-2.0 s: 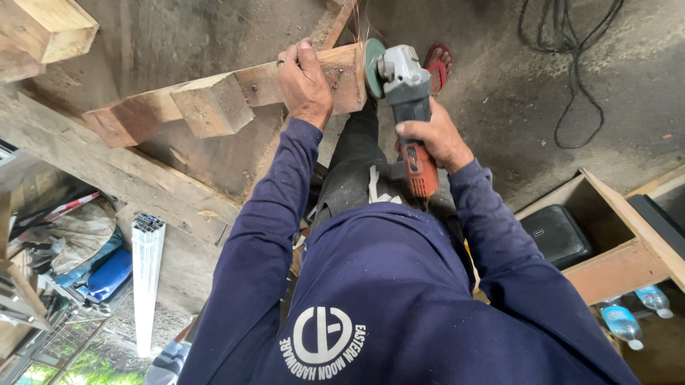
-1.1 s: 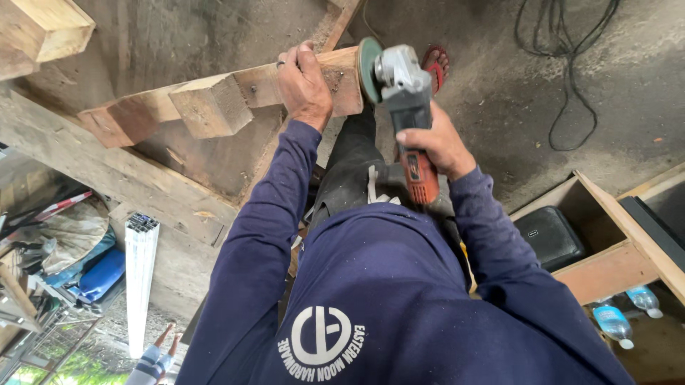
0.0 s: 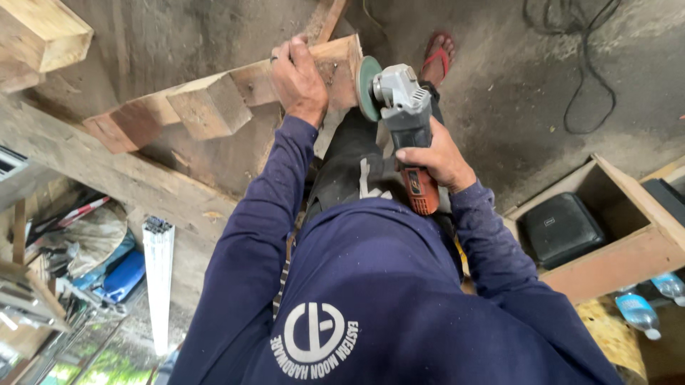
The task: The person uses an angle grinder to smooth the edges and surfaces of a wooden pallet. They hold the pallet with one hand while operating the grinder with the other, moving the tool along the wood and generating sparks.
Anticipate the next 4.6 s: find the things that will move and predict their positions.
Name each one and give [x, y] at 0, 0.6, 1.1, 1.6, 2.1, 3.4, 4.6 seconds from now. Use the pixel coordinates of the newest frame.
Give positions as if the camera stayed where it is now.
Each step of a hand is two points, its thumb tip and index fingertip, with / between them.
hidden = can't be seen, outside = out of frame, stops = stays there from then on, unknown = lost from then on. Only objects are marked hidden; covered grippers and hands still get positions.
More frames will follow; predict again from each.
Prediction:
orange and grey angle grinder with green disc: [410, 124] [411, 108] [407, 103] [416, 124] [408, 129] [410, 110] [404, 131]
right hand: [403, 151]/[402, 119] [402, 132]/[400, 98] [398, 127]/[400, 96] [407, 153]/[408, 123] [400, 157]/[399, 125] [403, 136]/[403, 106] [400, 161]/[402, 125]

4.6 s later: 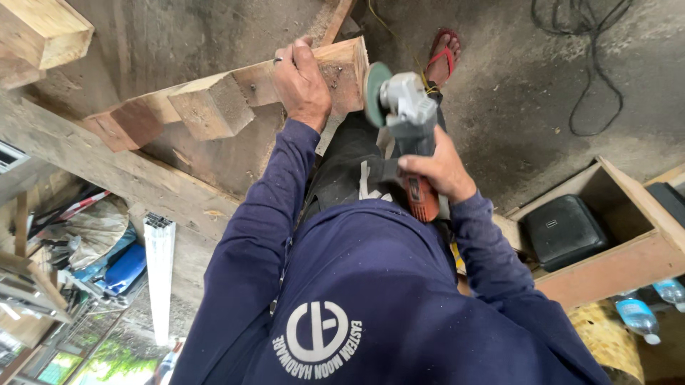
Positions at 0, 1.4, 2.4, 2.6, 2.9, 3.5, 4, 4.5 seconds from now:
orange and grey angle grinder with green disc: [412, 132] [379, 153] [382, 144] [390, 144] [404, 108] [382, 88] [379, 89] [374, 99]
wooden pallet plank with three blocks: [215, 102] [239, 100] stops
left hand: [302, 46]/[309, 41] [321, 97]/[285, 37] [320, 100]/[286, 39] [322, 99]/[286, 38] [323, 98]/[287, 38] [323, 97]/[287, 38] [320, 96]/[284, 37] [319, 102]/[288, 40]
right hand: [407, 163]/[410, 126] [367, 185]/[400, 141] [372, 183]/[406, 128] [386, 185]/[415, 129] [405, 157]/[432, 91] [397, 137]/[409, 65] [399, 136]/[405, 60] [394, 144]/[401, 78]

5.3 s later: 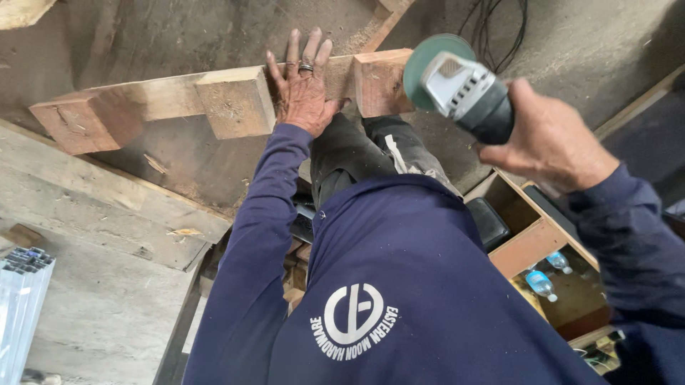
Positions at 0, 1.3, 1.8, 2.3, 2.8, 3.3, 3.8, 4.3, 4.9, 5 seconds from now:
orange and grey angle grinder with green disc: [479, 105] [454, 123] [477, 126] [408, 130] [203, 141] [107, 147] [104, 154] [107, 159] [104, 151] [106, 154]
wooden pallet plank with three blocks: [234, 98] [238, 98] [254, 88] [241, 94] stops
left hand: [351, 102]/[329, 41] [347, 100]/[328, 42] [342, 96]/[321, 37] [260, 151]/[246, 145] [214, 172]/[214, 127] [117, 152]/[122, 136] [101, 158]/[104, 146] [92, 164]/[96, 149] [96, 154]/[103, 142] [99, 155]/[107, 143]
right hand: [491, 154]/[512, 101] [459, 173]/[475, 128] [459, 165]/[469, 123] [412, 172]/[400, 125] [231, 180]/[214, 121] [149, 204]/[119, 130] [146, 203]/[126, 135] [155, 206]/[136, 145] [150, 200]/[128, 134] [150, 201]/[125, 135]

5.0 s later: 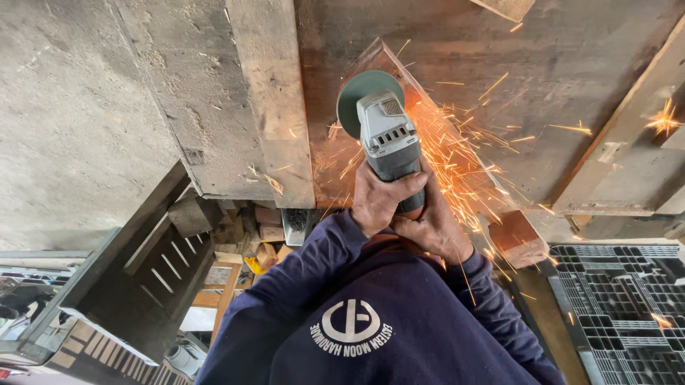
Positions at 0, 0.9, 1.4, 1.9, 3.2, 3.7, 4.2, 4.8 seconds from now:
orange and grey angle grinder with green disc: [393, 153] [401, 148] [395, 154] [397, 149] [405, 165] [411, 159] [493, 244] [565, 316]
left hand: [423, 179]/[417, 161] [429, 176]/[422, 157] [423, 183]/[416, 162] [422, 180]/[419, 162] [429, 185]/[428, 174] [433, 185]/[429, 169] [501, 281]/[507, 249] [484, 256]/[490, 233]
right hand: [391, 221]/[412, 151] [397, 219]/[418, 149] [391, 223]/[414, 153] [392, 223]/[415, 154] [396, 225]/[417, 170] [405, 226]/[423, 173] [459, 280]/[485, 250] [537, 323]/[562, 303]

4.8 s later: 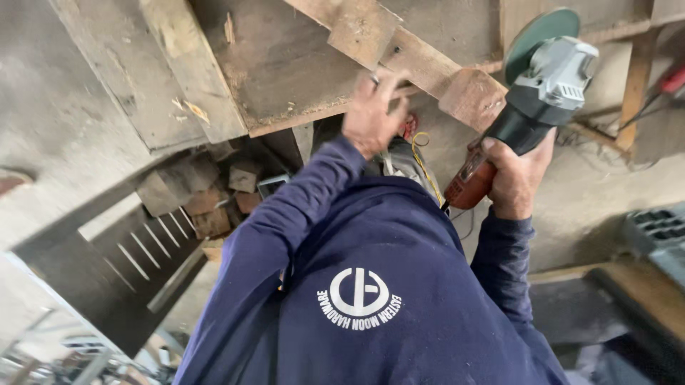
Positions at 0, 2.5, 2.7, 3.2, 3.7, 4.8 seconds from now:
orange and grey angle grinder with green disc: [524, 118] [503, 107] [513, 121] [543, 176] [545, 186] [480, 162]
wooden pallet plank with three blocks: [364, 30] outside outside [472, 10] outside outside
left hand: [412, 102]/[410, 74] outside [383, 99]/[392, 36] [478, 116]/[499, 43] [464, 94]/[540, 69] [524, 63]/[500, 68]
right hand: [491, 142]/[519, 109] [469, 130]/[492, 105] [481, 141]/[503, 116] [519, 189]/[528, 175] [531, 196]/[527, 179] [473, 172]/[468, 155]

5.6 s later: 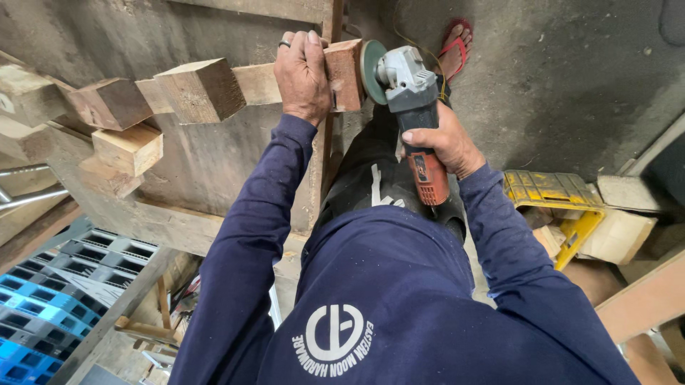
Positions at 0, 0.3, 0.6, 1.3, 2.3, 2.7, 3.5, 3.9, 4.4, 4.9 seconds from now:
orange and grey angle grinder with green disc: [414, 110] [414, 105] [412, 97] [414, 95] [415, 109] [416, 98] [411, 122] [413, 106] [411, 111] [411, 120]
right hand: [408, 135]/[404, 108] [408, 131]/[403, 104] [408, 126]/[403, 104] [410, 118]/[407, 101] [407, 136]/[403, 105] [410, 125]/[404, 103] [406, 144]/[404, 116] [405, 136]/[407, 102] [403, 141]/[403, 107] [402, 147]/[403, 112]

